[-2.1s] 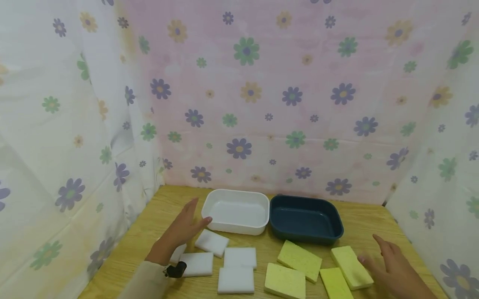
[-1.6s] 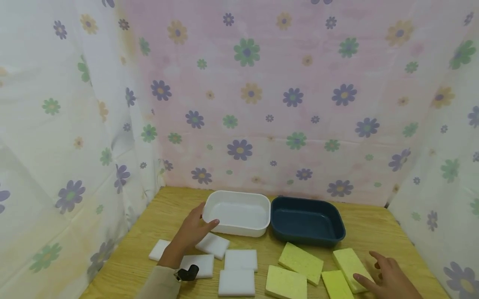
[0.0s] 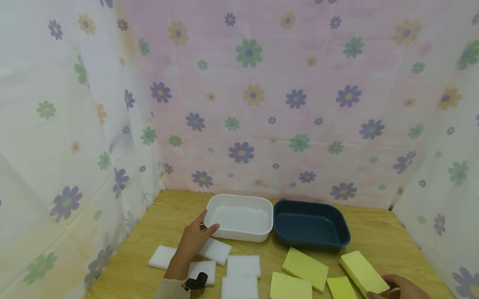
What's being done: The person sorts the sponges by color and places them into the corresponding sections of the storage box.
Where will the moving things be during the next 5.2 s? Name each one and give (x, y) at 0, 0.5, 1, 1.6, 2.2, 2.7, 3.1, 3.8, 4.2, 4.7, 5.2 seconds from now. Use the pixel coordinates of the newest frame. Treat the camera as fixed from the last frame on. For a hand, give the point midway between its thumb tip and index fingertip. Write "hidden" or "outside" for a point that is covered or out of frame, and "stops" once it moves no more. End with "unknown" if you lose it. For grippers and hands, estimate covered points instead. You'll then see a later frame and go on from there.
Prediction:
yellow sponge: (364, 274) (359, 268) (344, 255) (323, 241) (308, 234) (298, 227) (288, 223) (274, 215) (264, 213) (254, 210) (242, 208)
right hand: (369, 289) (366, 281) (350, 265) (329, 250) (314, 242) (302, 234) (294, 228) (279, 219) (269, 216) (258, 212) (247, 210)

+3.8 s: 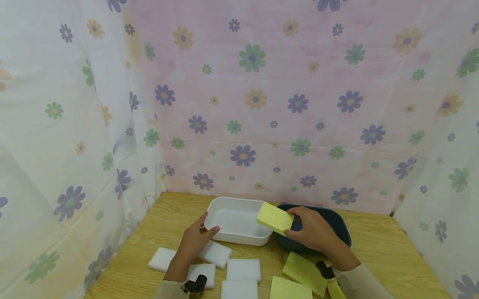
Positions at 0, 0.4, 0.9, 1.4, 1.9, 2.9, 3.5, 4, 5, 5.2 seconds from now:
yellow sponge: (275, 218) (265, 216) (255, 213) (243, 210) (234, 212) (226, 224) stops
right hand: (280, 222) (270, 219) (259, 216) (248, 213) (238, 215) (228, 217) (234, 216) (240, 218) (265, 232) (273, 238)

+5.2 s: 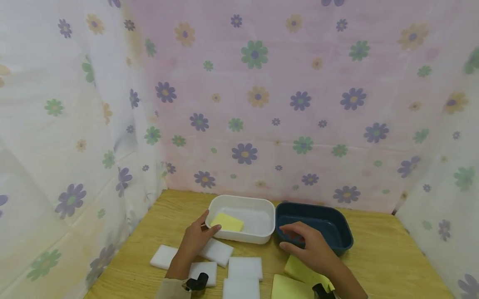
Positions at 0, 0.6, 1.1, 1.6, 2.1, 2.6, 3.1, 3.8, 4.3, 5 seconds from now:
yellow sponge: (293, 288) (293, 288) (293, 288) (293, 288) (293, 288) (293, 287) (293, 287) (293, 285) (287, 273) (281, 253)
right hand: (275, 237) (294, 255) (305, 273) (304, 287) (302, 289) (302, 288) (302, 290) (304, 288) (296, 274) (286, 257)

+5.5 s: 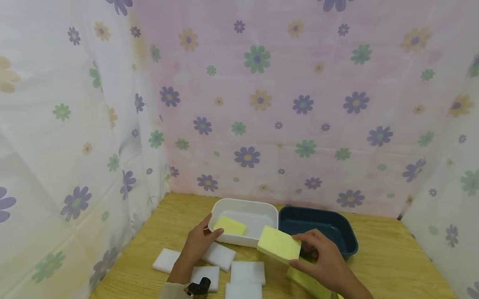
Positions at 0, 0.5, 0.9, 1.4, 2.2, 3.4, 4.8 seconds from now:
yellow sponge: (279, 245) (276, 234) (272, 228) (261, 223) (251, 218) (240, 213) (232, 219)
right hand: (285, 249) (281, 239) (277, 232) (265, 228) (254, 222) (243, 216) (235, 220)

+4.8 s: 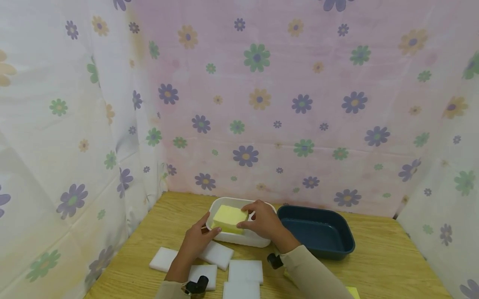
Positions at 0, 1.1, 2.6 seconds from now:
right hand: (233, 219) (237, 220) (267, 241)

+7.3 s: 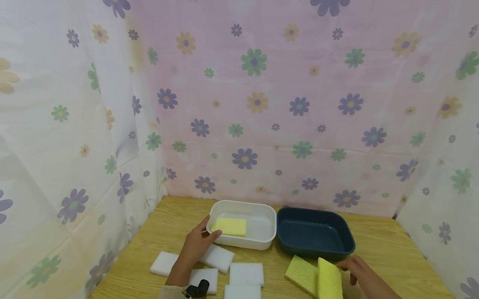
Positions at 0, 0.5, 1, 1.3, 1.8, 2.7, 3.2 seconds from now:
bright yellow sponge: (329, 280) (320, 272) (311, 267) (305, 262) (297, 251) (285, 235) (277, 232)
right hand: (333, 279) (321, 270) (310, 265) (305, 261) (296, 251) (284, 235) (275, 231)

